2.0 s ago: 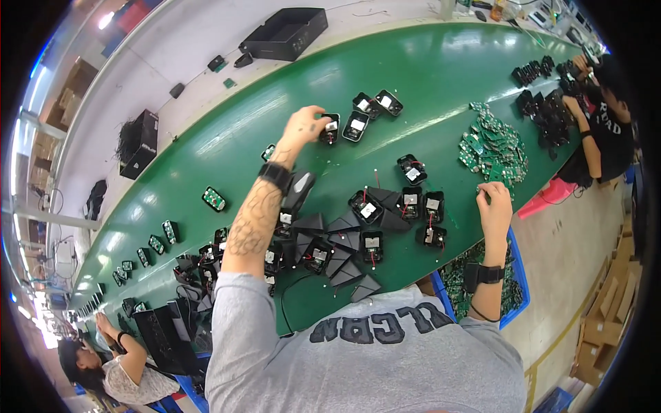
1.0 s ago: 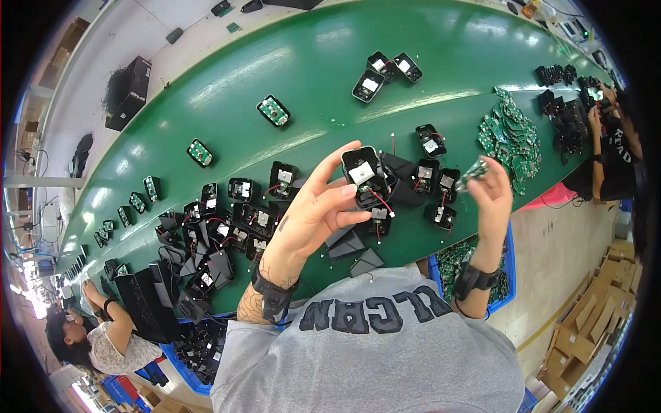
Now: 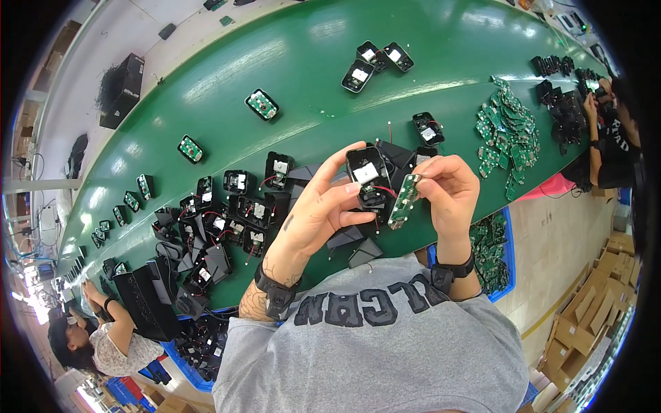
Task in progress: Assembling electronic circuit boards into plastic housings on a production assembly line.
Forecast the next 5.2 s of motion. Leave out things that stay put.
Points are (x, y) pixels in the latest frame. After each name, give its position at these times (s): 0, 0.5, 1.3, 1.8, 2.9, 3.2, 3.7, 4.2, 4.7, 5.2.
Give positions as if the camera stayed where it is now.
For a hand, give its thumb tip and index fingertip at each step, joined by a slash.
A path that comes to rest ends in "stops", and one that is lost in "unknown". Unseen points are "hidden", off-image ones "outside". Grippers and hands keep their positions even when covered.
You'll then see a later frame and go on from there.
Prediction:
black plastic housing with red wire: (369, 178) hidden hidden (380, 184) (386, 182) (389, 184) (380, 188) (361, 166) (364, 168) (369, 178)
green circuit board: (404, 201) (403, 205) (417, 202) (425, 202) (388, 183) (389, 182) (382, 188) (361, 166) (364, 168) (368, 178)
right hand: (414, 183)/(422, 174) (417, 187)/(425, 177) (426, 180)/(430, 172) (439, 189)/(448, 181) (402, 176)/(407, 165) (388, 185)/(386, 153) (383, 193)/(383, 146) (391, 201)/(380, 191) (410, 180)/(408, 177) (384, 198)/(384, 186)

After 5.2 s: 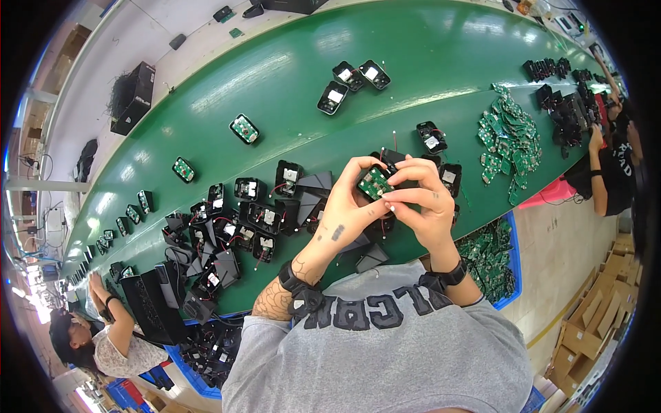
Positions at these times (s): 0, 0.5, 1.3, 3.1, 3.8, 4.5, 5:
black plastic housing with red wire: (376, 185) (383, 204) (362, 195) (404, 171) (263, 135) (244, 134) (244, 134)
black plastic housing with red wire: (332, 98) (332, 98) (332, 98) (332, 98) (332, 98) (296, 114) (356, 187)
green circuit board: (375, 185) (383, 203) (365, 195) (406, 171) (263, 134) (244, 132) (244, 132)
green circuit board: hidden hidden hidden hidden hidden (487, 157) (409, 199)
left hand: (394, 199)/(383, 167) (382, 208)/(384, 186) (370, 207)/(376, 178) (351, 174)/(346, 145) (249, 137)/(255, 116) (309, 112)/(307, 98) (357, 192)/(364, 155)
right hand: (391, 204)/(390, 192) (402, 196)/(400, 196) unknown

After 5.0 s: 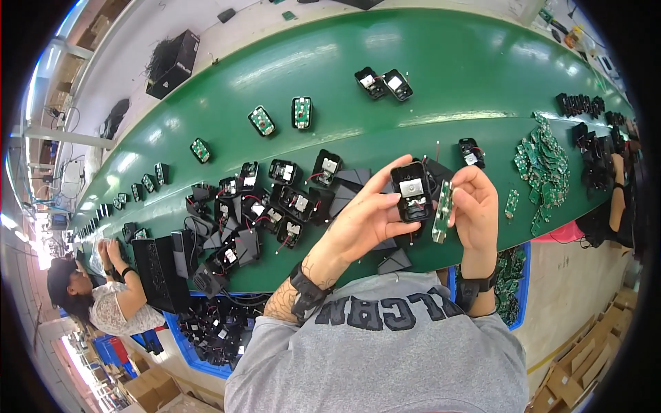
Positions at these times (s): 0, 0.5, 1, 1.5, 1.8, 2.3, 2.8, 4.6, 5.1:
black plastic housing with red wire: (412, 192) (411, 193) (414, 196) (411, 199) (413, 202) (417, 208) (415, 194) (414, 196) (406, 191)
green circuit board: (443, 211) (445, 203) (415, 201) (412, 200) (411, 200) (412, 203) (406, 190) (413, 197) (409, 199)
left hand: (397, 195)/(406, 159) (395, 201)/(399, 159) (402, 207)/(402, 160) (415, 225)/(405, 154) (417, 223)/(406, 159) (416, 220)/(414, 167) (412, 208)/(404, 163) (401, 206)/(399, 180) (405, 206)/(401, 183)
right hand: (451, 190)/(452, 182) (456, 182)/(454, 175) (427, 189)/(429, 178) (426, 190)/(429, 180) (433, 184)/(438, 175) (413, 204)/(416, 170) (415, 191)/(425, 161) (418, 210)/(422, 208) (419, 203)/(421, 193)

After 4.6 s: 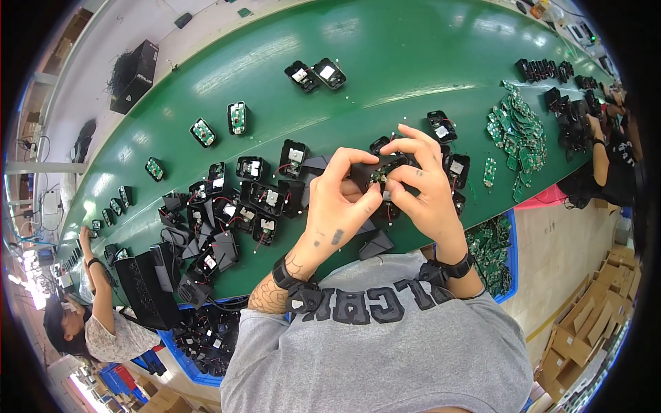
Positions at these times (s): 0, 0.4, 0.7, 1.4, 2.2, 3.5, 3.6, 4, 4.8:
black plastic housing with red wire: (385, 173) (376, 170) (376, 182) (382, 167) (404, 69) (362, 81) stops
black plastic housing with red wire: (302, 76) (302, 76) (302, 76) (302, 76) (302, 76) (342, 165) (357, 175) (373, 182) (383, 185)
green circuit board: (385, 176) (382, 178) (375, 182) (388, 170) (404, 70) (362, 79) stops
green circuit board: (490, 172) (490, 172) (490, 172) (490, 172) (490, 172) (430, 180) (424, 185) (406, 200) (386, 185)
left hand: (375, 187)/(369, 161) (379, 187)/(371, 163) (364, 178)/(367, 164) (381, 181)/(375, 155) (393, 77)/(399, 61) (334, 150)/(344, 134) (350, 163)/(361, 143) (370, 181)/(382, 151) (385, 213)/(377, 144)
right hand: (393, 189)/(397, 186) (394, 181)/(394, 171) (401, 190)/(400, 179) (399, 179)/(402, 173) (484, 165)/(492, 151) (446, 162)/(448, 155) (437, 165)/(438, 156) (421, 181)/(429, 171) (401, 173)/(403, 161)

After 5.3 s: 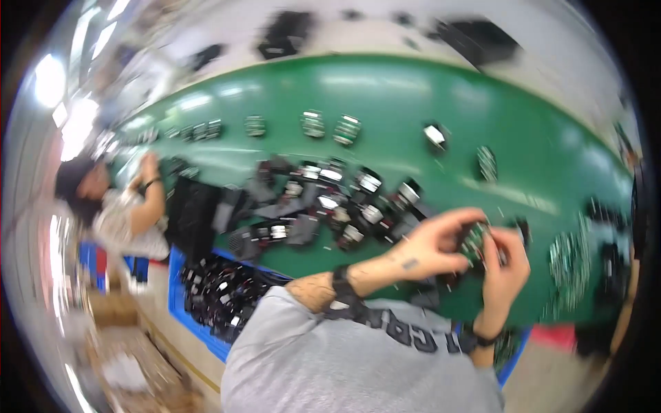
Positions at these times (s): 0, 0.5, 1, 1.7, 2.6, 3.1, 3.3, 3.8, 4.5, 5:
black plastic housing with red wire: (474, 246) (452, 213) (431, 213) (398, 193) (416, 200) (433, 204) (435, 204) (439, 216) (436, 221) (451, 202)
green circuit board: (474, 244) (451, 212) (427, 213) (399, 190) (416, 201) (440, 206) (441, 206) (438, 213) (435, 222) hidden
left hand: (466, 264)/(483, 214) (447, 233)/(460, 182) (427, 227)/(440, 193) (415, 206)/(412, 174) (413, 213)/(422, 179) (431, 218)/(441, 185) (433, 220)/(443, 188) (432, 223)/(446, 199) (425, 215)/(433, 222) (452, 216)/(456, 184)
right hand: (491, 240)/(495, 234) (458, 211)/(462, 185) (432, 212)/(435, 184) (419, 199)/(417, 192) (436, 216)/(437, 214) (449, 222)/(451, 218) (450, 223)/(451, 220) (447, 229)/(449, 223) (451, 244)/(446, 234) (462, 203)/(466, 203)

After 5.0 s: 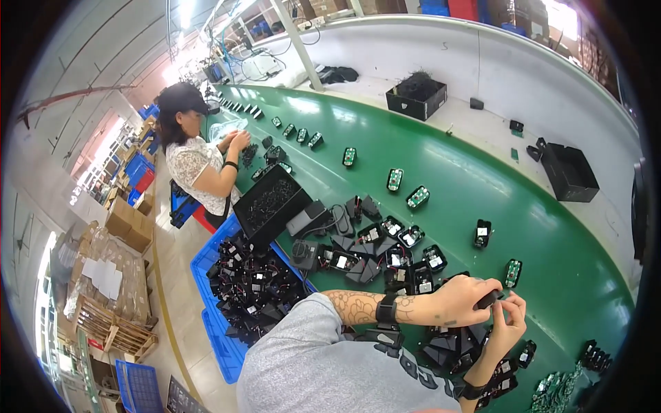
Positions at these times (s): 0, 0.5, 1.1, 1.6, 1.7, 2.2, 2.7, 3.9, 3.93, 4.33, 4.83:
black plastic housing with red wire: (489, 299) (506, 293) (502, 292) (502, 299) (503, 299) (498, 309) (496, 249) hidden hidden hidden hidden
black plastic housing with red wire: (482, 233) (482, 233) (482, 233) (482, 233) (482, 233) (482, 233) (482, 233) (478, 230) (479, 233) (478, 306) (491, 324)
green circuit board: hidden hidden (510, 294) (512, 298) (513, 299) (502, 309) hidden hidden hidden hidden hidden
green circuit board: hidden hidden hidden hidden hidden hidden hidden (534, 389) (535, 388) (549, 395) (534, 343)
left hand: (484, 311)/(498, 287) (500, 303)/(513, 278) (499, 303)/(511, 283) (501, 310)/(514, 288) (500, 311)/(513, 290) (495, 314)/(508, 305) (489, 256)/(494, 242) (470, 227)/(478, 220) (474, 229)/(483, 224) (467, 301)/(484, 285) (477, 323)/(494, 298)
right hand: (494, 305)/(498, 306) (504, 305)/(506, 300) (508, 307)/(510, 308) (510, 307)/(518, 301) (510, 306)/(520, 297) (501, 320)/(508, 302) (559, 352)/(561, 350) (531, 388)/(537, 390) (531, 389)/(537, 391) (543, 395)/(551, 395) (525, 361)/(537, 351)

